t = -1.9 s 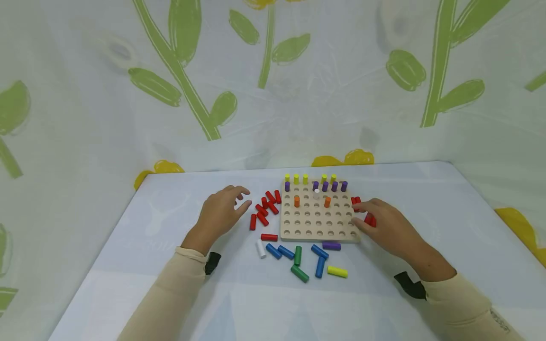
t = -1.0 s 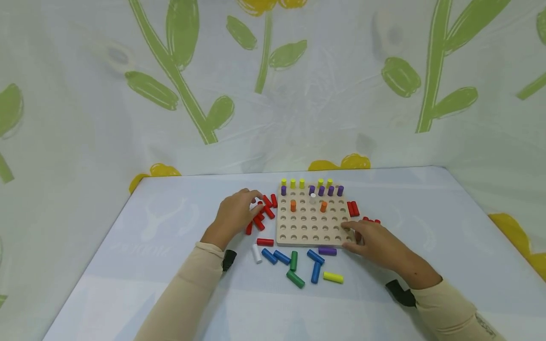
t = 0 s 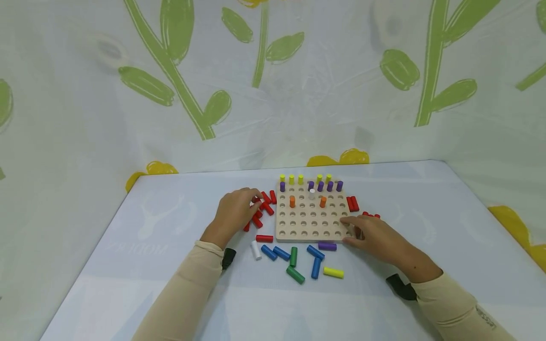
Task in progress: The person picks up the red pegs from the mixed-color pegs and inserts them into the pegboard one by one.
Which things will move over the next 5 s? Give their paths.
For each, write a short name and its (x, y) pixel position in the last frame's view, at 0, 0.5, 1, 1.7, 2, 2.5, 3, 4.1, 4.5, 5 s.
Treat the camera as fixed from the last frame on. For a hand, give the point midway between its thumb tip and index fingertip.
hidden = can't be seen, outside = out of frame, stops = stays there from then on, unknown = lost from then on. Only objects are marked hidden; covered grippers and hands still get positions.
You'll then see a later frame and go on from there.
red peg: (257, 201) (259, 200) (265, 201) (276, 213) (279, 216) stops
left hand: (260, 204) (263, 204) (269, 206) (275, 212) (278, 216) (280, 219) (280, 220) (276, 214) (259, 211) (249, 216)

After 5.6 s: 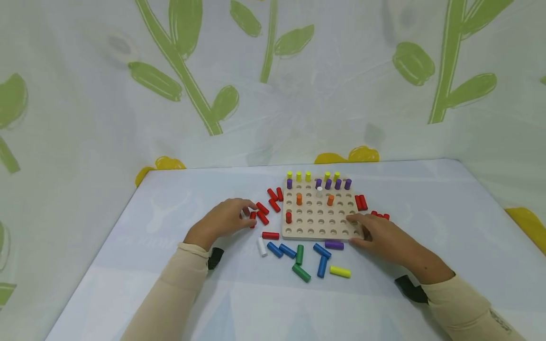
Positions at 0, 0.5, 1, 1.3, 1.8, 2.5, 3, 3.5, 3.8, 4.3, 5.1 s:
red peg: (253, 219) (253, 217) (252, 217) (250, 216) (252, 215) (257, 208) (265, 209) (274, 214) (280, 218) (286, 226) (287, 228)
left hand: (255, 219) (254, 220) (253, 221) (252, 221) (252, 219) (259, 213) (267, 213) (276, 219) (281, 221) (285, 227) (286, 229)

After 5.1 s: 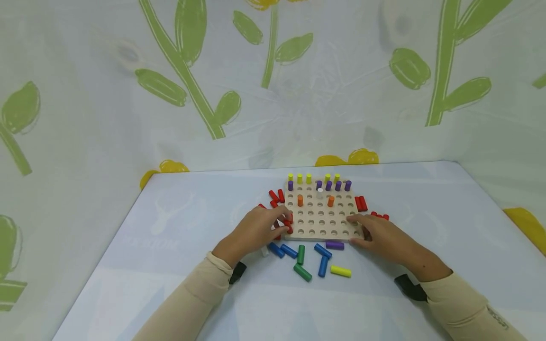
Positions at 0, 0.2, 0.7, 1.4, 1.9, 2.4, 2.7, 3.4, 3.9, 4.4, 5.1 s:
left hand: (288, 229) (288, 230) (289, 230) (290, 230) (277, 217) (266, 217) (263, 219) stops

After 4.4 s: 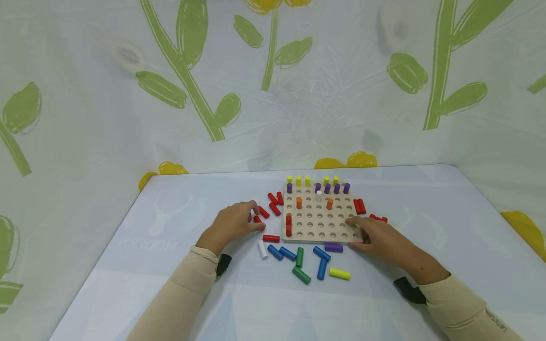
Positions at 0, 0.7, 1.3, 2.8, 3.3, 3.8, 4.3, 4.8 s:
red peg: (258, 221) (261, 219) (264, 214) (296, 209) (298, 216) stops
left hand: (259, 224) (263, 224) (269, 219) (299, 213) (300, 218) stops

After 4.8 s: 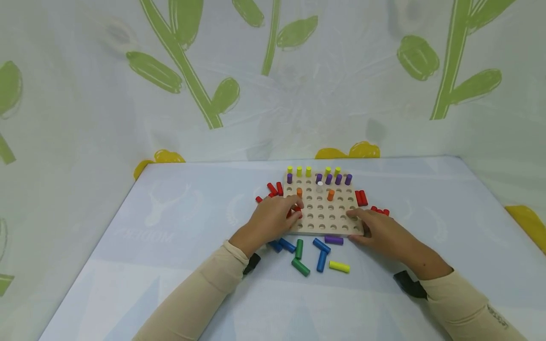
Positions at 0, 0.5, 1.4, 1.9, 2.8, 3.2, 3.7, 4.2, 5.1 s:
left hand: (301, 214) (300, 208) (273, 195) (260, 198) (260, 206) (260, 206) (261, 205) (263, 205) (268, 202)

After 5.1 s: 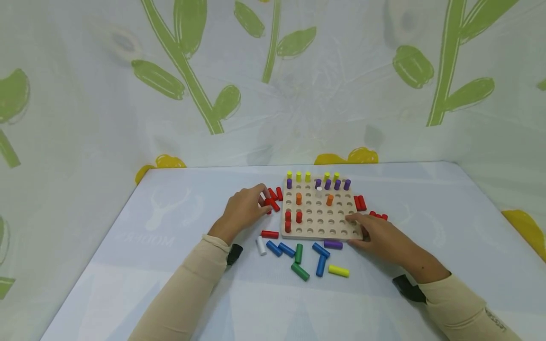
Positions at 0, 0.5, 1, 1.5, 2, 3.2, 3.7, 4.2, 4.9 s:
red peg: (267, 202) (273, 199) (278, 199) (282, 201) (286, 205) (292, 213) (295, 218) stops
left hand: (268, 206) (274, 204) (281, 203) (286, 205) (289, 208) (295, 217) (298, 225) stops

